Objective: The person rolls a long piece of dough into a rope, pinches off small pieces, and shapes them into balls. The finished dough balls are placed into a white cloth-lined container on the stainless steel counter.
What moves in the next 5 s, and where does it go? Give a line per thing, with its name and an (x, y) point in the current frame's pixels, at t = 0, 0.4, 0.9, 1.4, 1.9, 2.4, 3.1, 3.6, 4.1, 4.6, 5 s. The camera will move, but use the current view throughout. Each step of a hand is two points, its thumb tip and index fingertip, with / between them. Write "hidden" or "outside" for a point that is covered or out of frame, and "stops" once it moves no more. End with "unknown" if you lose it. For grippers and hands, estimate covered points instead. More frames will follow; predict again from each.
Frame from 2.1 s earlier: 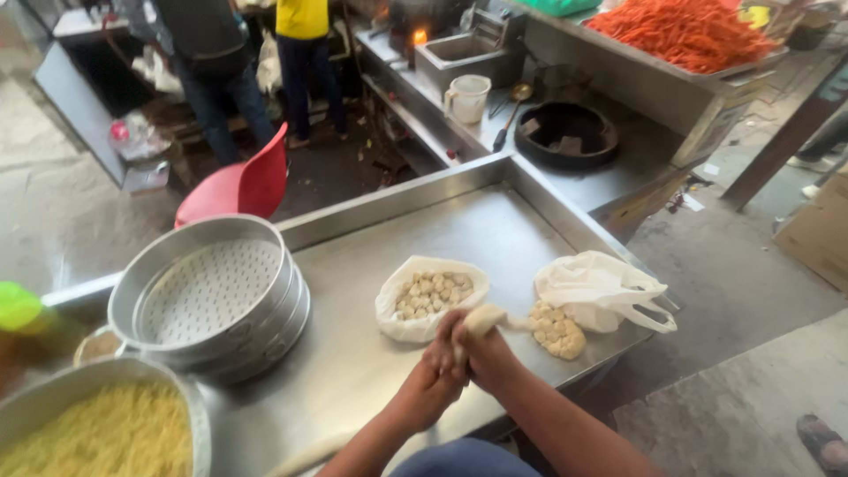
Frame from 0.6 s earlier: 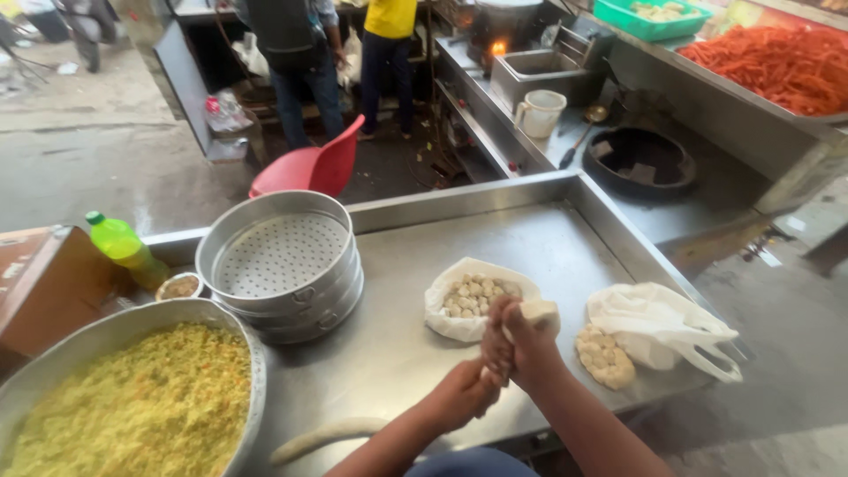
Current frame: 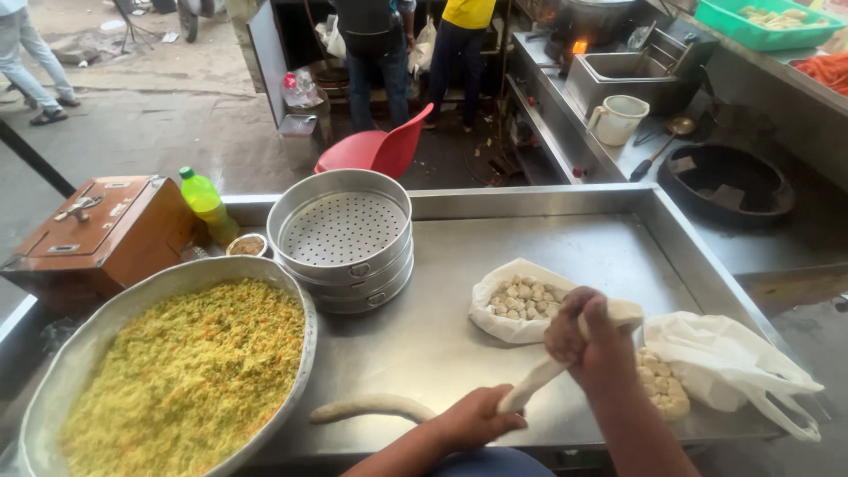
long dough rope: (527, 387) (522, 400) (519, 397) (521, 386) (533, 383) (519, 396) (526, 369) (541, 410) (512, 410) (505, 383) (484, 361)
left hand: (523, 424)/(517, 415) (520, 411)/(521, 418) (513, 429)/(509, 423) (528, 397)/(529, 401) (510, 426)/(505, 423) (520, 408)/(515, 409) (465, 413)/(461, 403) (403, 401)/(400, 386) (357, 379)/(368, 367) (334, 391)/(347, 375) (387, 386)/(416, 379)
right hand: (601, 301)/(568, 312) (533, 352)/(506, 354) (588, 306)/(561, 333) (551, 324)/(530, 346) (612, 295)/(577, 318) (536, 337)/(520, 347) (637, 284)/(618, 309) (579, 406)/(586, 423) (537, 453)/(531, 388) (468, 414)/(467, 394) (463, 407)/(459, 377)

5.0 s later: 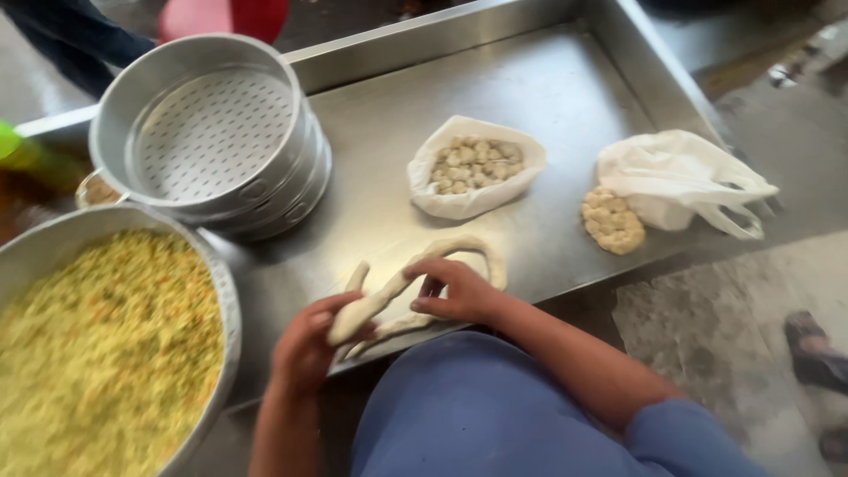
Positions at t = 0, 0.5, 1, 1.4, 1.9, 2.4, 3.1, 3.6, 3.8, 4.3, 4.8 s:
long dough rope: (431, 256) (419, 266) (412, 269) (410, 278) (441, 284) (444, 287) (429, 285) (440, 294) (442, 284) (448, 274) (420, 286)
left hand: (324, 319)/(359, 296) (428, 296)/(428, 286) (446, 289)/(447, 301) (451, 273)/(462, 298) (483, 282)/(490, 296) (500, 282)/(505, 267) (494, 302)/(490, 312) (504, 294)/(502, 302) (499, 281)/(502, 306) (482, 283)/(491, 300) (448, 281)/(422, 238)
right hand: (417, 309)/(407, 278) (436, 305)/(426, 281) (450, 297)/(441, 278) (458, 288)/(452, 273) (498, 236)/(491, 239) (498, 290)/(490, 274) (489, 237)/(482, 231) (503, 304)/(491, 289) (503, 296)/(495, 284) (503, 156)/(490, 172) (481, 290)/(467, 267)

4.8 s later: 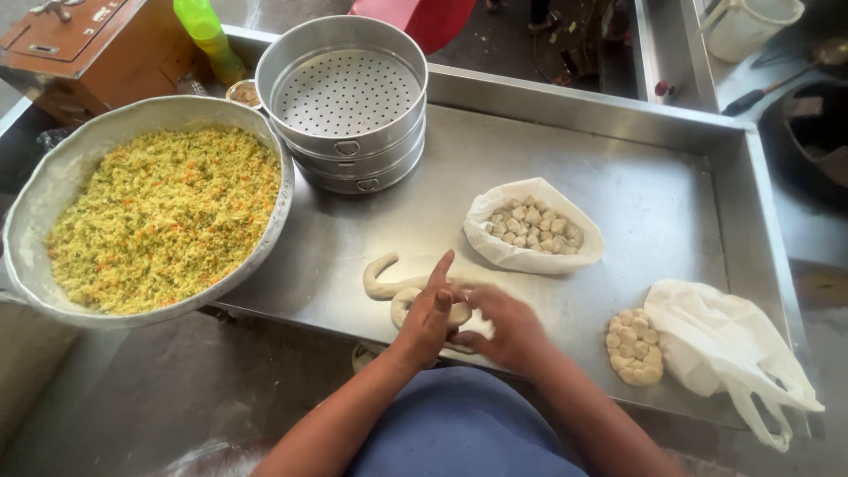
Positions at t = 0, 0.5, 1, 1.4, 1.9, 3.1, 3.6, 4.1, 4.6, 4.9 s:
long dough rope: (424, 286) (429, 287) (418, 298) (428, 298) (431, 293) (465, 276) (432, 289) (426, 290) (439, 287) (477, 283)
left hand: (447, 293)/(448, 251) (480, 298)/(478, 325) (455, 283)/(473, 262) (486, 312)/(489, 330) (479, 294)/(487, 269) (461, 280)/(469, 254) (486, 305)/(488, 323) (477, 292)/(482, 254) (492, 289)/(495, 312) (468, 277)/(487, 273)
right hand: (472, 322)/(472, 296) (480, 313)/(483, 300) (492, 308)/(480, 283) (481, 330)/(479, 311) (510, 302)/(497, 280) (507, 286)/(509, 264) (491, 303)/(495, 299) (478, 330)/(478, 294) (499, 288)/(499, 282) (511, 286)/(507, 267)

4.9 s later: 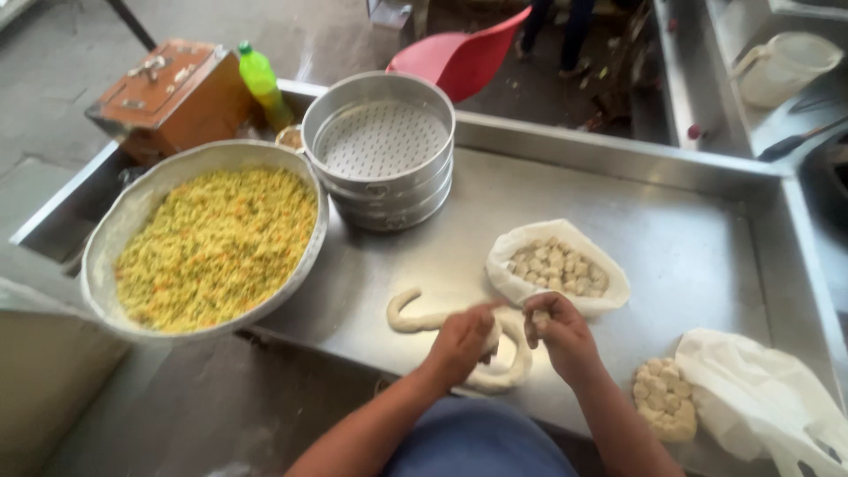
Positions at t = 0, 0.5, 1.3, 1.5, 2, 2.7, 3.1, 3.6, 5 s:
long dough rope: (497, 318) (459, 321) (481, 315) (488, 311) (470, 313) (444, 316) (457, 318) (472, 312) (465, 313)
left hand: (488, 311)/(508, 309) (514, 346)/(513, 360) (491, 325)/(504, 331) (480, 311)/(490, 288) (510, 349)/(502, 370) (482, 305)/(494, 279) (511, 351)/(510, 360) (509, 338)/(505, 354) (485, 317)/(497, 331)
right hand: (532, 325)/(530, 305) (508, 359)/(505, 338) (604, 261)/(590, 263) (543, 305)/(549, 281) (496, 367)/(494, 336) (518, 346)/(507, 320) (506, 364)/(499, 326) (555, 287)/(552, 285) (592, 254)/(568, 256)

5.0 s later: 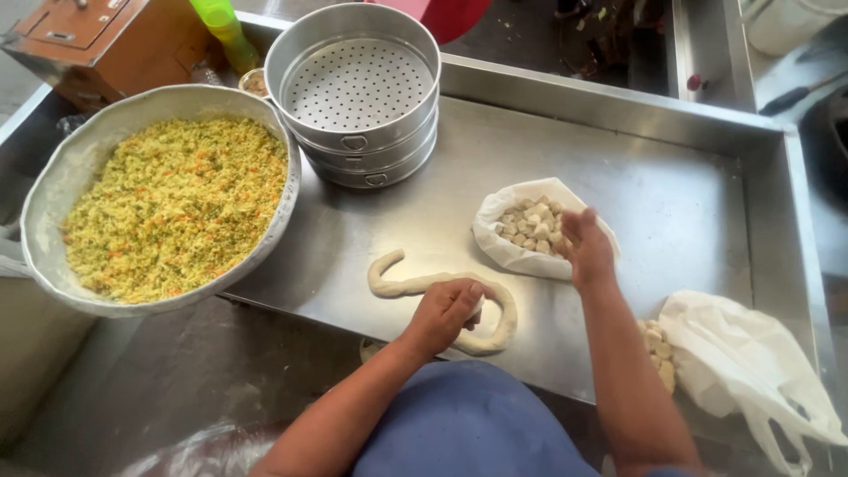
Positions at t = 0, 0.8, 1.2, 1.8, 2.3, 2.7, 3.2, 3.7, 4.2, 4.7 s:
long dough rope: (457, 281) (444, 286) (476, 288) (465, 288) (472, 290) (463, 289) (469, 279) (461, 279) (459, 292) (449, 282)
left hand: (478, 285)/(491, 298) (499, 295)/(503, 320) (474, 281)/(489, 290) (509, 317)/(507, 332) (490, 286)/(503, 302) (513, 313)/(516, 321) (511, 292)/(508, 315) (430, 298)/(445, 318) (451, 342)/(468, 312) (483, 315)/(489, 304)
right hand: (593, 210)/(566, 212) (504, 309)/(504, 294) (539, 267)/(529, 260) (502, 334)/(496, 305) (555, 279)/(550, 268) (503, 325)/(511, 306) (520, 273)/(521, 273) (605, 208)/(589, 213) (477, 362)/(465, 336) (491, 317)/(494, 310)

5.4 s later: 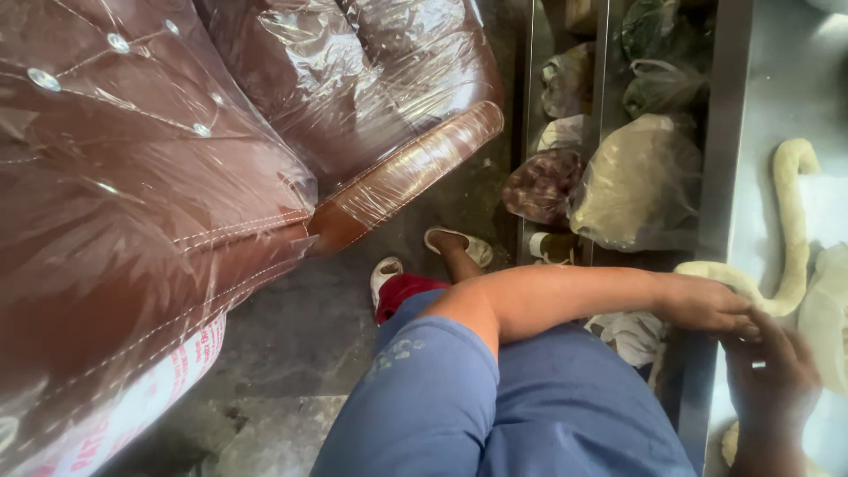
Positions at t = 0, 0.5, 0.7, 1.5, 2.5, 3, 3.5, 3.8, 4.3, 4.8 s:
long dough rope: (794, 265) (816, 278) (809, 297) (795, 315) outside outside outside (847, 347) outside outside
left hand: (753, 334)/(753, 328) (752, 351)/(752, 343) (752, 362)/(749, 357) (811, 338)/(832, 343) outside/(820, 378) outside/(813, 375) outside/(828, 360) outside/(811, 360) outside/(824, 372) outside/(795, 364)
right hand: (734, 333)/(753, 322) (750, 351)/(753, 346) (742, 363)/(750, 350) (783, 421)/(803, 393) outside (841, 362)/outside (832, 396)/(825, 394) outside (825, 360)/outside (841, 373)/outside

